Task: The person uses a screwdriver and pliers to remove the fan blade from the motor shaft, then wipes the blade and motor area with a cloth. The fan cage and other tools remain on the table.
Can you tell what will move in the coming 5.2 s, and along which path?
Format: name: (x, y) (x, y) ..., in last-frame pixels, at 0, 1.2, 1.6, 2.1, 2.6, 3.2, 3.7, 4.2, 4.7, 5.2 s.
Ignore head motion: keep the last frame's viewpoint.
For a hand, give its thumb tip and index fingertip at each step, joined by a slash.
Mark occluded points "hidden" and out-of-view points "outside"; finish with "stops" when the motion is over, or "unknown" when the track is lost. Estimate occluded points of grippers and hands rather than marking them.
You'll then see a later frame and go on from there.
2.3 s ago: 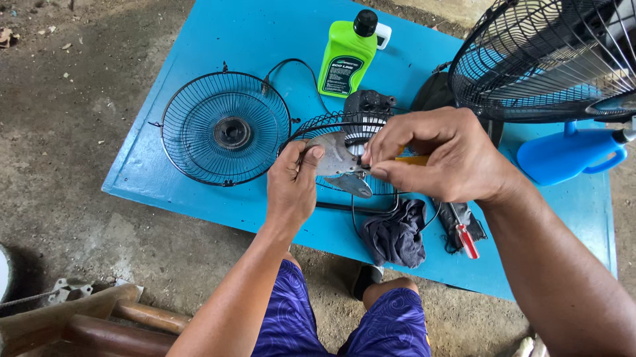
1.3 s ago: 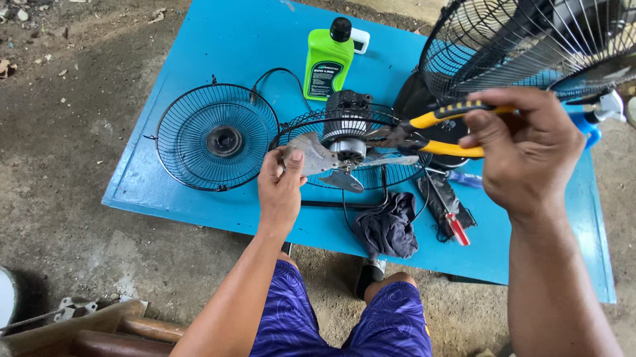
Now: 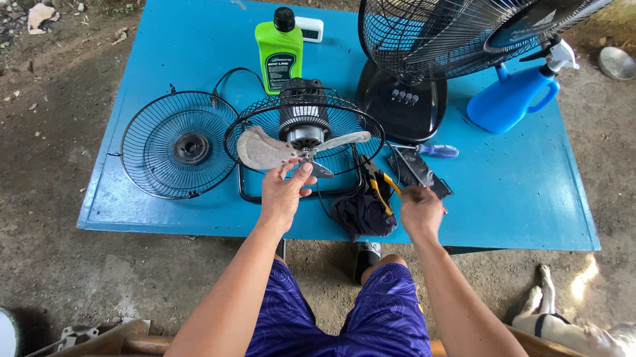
red-handled screwdriver: (417, 181) (438, 122) (358, 109) (346, 105) (342, 101) (336, 101) (324, 101) (320, 104) (312, 106) (306, 108)
left hand: (308, 165)/(302, 161) (318, 163)/(305, 148) (316, 161)/(306, 146) (316, 160)/(310, 148) (315, 159)/(307, 145) (314, 159)/(305, 144) (316, 160)/(308, 149) (316, 161)/(307, 148) (315, 159)/(310, 150) (312, 159)/(305, 147)
right hand: (408, 195)/(405, 191) (474, 114)/(486, 104) (359, 90)/(387, 62) (346, 83)/(372, 55) (345, 81)/(372, 54) (335, 85)/(370, 56) (343, 83)/(357, 43) (335, 91)/(350, 48) (324, 91)/(337, 53) (323, 109)/(322, 65)

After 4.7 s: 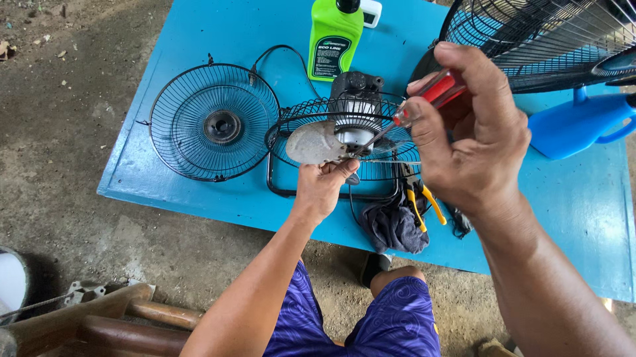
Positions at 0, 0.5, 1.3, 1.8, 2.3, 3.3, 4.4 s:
red-handled screwdriver: (403, 117) (399, 122) (415, 113) (538, 163) (460, 195) (444, 205) (444, 205)
blue-handled screwdriver: (481, 164) (481, 164) (481, 164) (481, 164) (481, 164) (469, 161) (530, 190)
right hand: (410, 95)/(446, 51) (403, 117)/(423, 65) (463, 97)/(497, 58) (569, 135)/(589, 123) (475, 202)/(474, 198) (488, 163)/(524, 166) (566, 175)/(587, 165)

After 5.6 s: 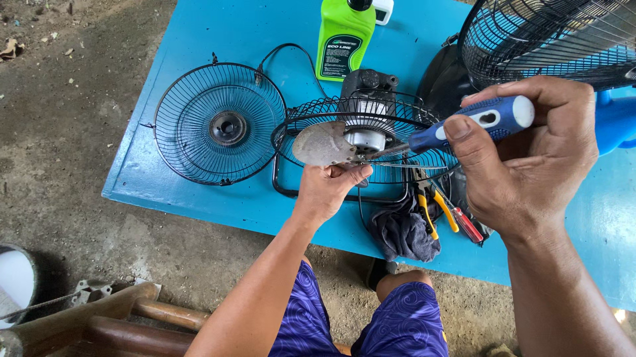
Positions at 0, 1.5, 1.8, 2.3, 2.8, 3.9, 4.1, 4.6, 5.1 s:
blue-handled screwdriver: (432, 137) (419, 140) (428, 149) (451, 170) (450, 185) (452, 184) (442, 181) stops
left hand: (368, 170)/(363, 160) (370, 168)/(364, 154) (372, 174)/(356, 146) (368, 170)/(336, 142) (357, 170)/(342, 146) (358, 170)/(346, 130) (356, 168)/(342, 141) (359, 170)/(347, 147) (355, 168)/(347, 145)
right hand: (455, 118)/(512, 97) (424, 129)/(475, 89) (443, 146)/(472, 122) (466, 185)/(484, 164) (456, 199)/(470, 180) (451, 195)/(457, 175) (454, 199)/(455, 187) (445, 188)/(451, 180) (447, 188)/(451, 177)

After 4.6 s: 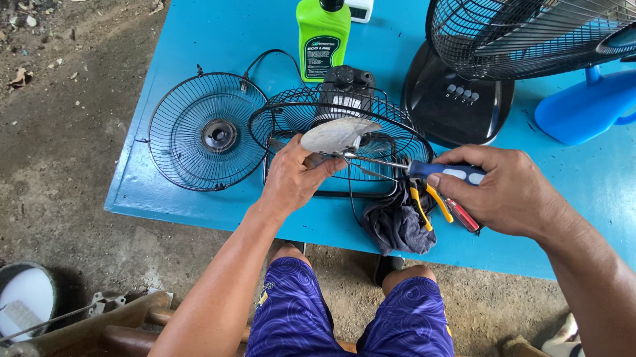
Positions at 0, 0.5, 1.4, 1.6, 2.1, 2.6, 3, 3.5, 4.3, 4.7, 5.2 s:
blue-handled screwdriver: (419, 170) (419, 169) (420, 169) (420, 169) (419, 172) (417, 183) (419, 184) (428, 188) (419, 189) stops
left hand: (345, 167)/(333, 145) (341, 165)/(333, 143) (341, 167)/(332, 144) (341, 167)/(333, 145) (340, 165)/(333, 145) (332, 162)/(334, 149) (343, 170)/(336, 153) (344, 166)/(339, 152) stops
right hand: (430, 180)/(437, 171) (431, 180)/(436, 169) (434, 182)/(440, 168) (433, 182)/(438, 168) (428, 185)/(439, 174) (428, 196)/(435, 189) (427, 203)/(437, 178) (448, 195)/(439, 193) (433, 195)/(429, 193) (427, 191)/(429, 190) (428, 191)/(429, 191)

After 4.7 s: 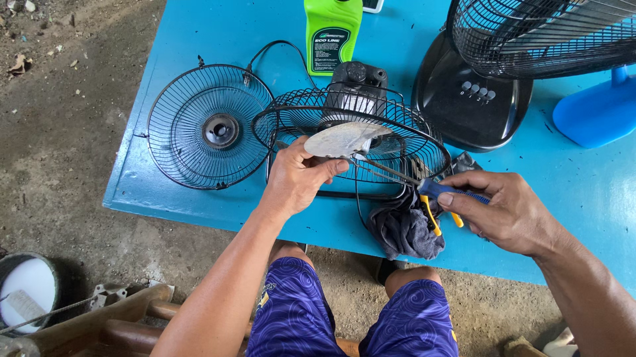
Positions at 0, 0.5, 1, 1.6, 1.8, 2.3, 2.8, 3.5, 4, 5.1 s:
blue-handled screwdriver: (428, 188) (431, 187) (428, 181) (427, 176) (427, 177) (426, 177) (422, 175) (417, 177) (417, 179) (558, 218)
grey metal fan blade: (349, 153) (350, 153) (348, 153) (345, 155) (344, 155) (344, 156) (338, 153) stops
small fan body with motor and rear cage: (353, 116) (353, 117) (352, 116) (352, 117) (353, 117) (352, 115) (348, 113) (347, 114) (347, 115) (359, 139)
left hand: (349, 167)/(345, 153) (347, 165)/(345, 149) (347, 162)/(343, 152) (343, 163)/(341, 153) (343, 164)/(340, 154) (341, 162)/(340, 156) (336, 159)/(338, 149) (336, 161)/(335, 153) (334, 159)/(329, 153) (323, 162)/(319, 151)
right hand: (440, 194)/(441, 192) (441, 195)/(442, 194) (445, 191)/(443, 185) (436, 185)/(441, 192) (433, 187)/(443, 195) (437, 194)/(441, 178) (431, 199)/(439, 183) (431, 197)/(439, 184) (425, 194)/(430, 184) (555, 217)/(545, 195)

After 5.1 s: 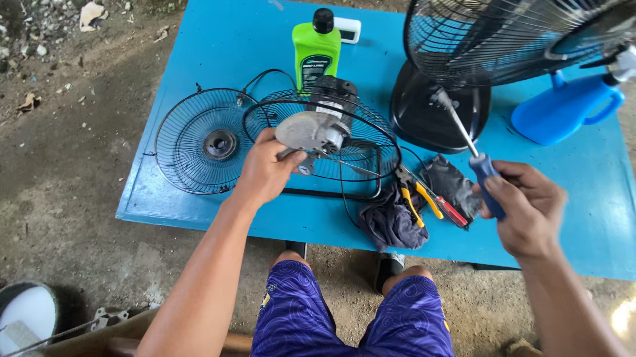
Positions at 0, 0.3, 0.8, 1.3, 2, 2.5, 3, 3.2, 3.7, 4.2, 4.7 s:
blue-handled screwdriver: (479, 162) (442, 171) (433, 175) stops
dark cloth: (393, 221) (393, 221) (393, 221) (403, 192) (334, 141) (329, 144) (330, 144) (327, 145) (324, 148) (329, 146) (321, 150)
grey metal fan blade: (314, 145) (305, 140) (301, 136) (312, 141) (307, 121) (307, 127) (308, 121) (303, 122) (307, 126) stops
small fan body with motor and rear cage: (329, 121) (323, 116) (323, 116) (323, 116) (323, 106) (325, 108) (323, 104) (324, 103) (324, 107) (325, 104) (320, 106)
left hand: (304, 153)/(301, 146) (291, 156)/(285, 152) (290, 162)/(288, 162) (288, 148)/(275, 137) (304, 121)/(308, 118) (313, 131)/(316, 131) (308, 127)/(312, 121) (306, 127)/(312, 121) (307, 138)/(323, 120) (308, 130)/(314, 117) (310, 141)/(319, 121)
right hand: (494, 180)/(487, 166) (443, 185)/(450, 175) (402, 200)/(416, 185) (440, 166)/(431, 165) (338, 160)/(349, 132) (322, 111)/(336, 110) (326, 137)/(337, 103) (336, 142)/(345, 107) (323, 110)/(338, 107) (342, 151)/(345, 104) (329, 122)/(343, 108)

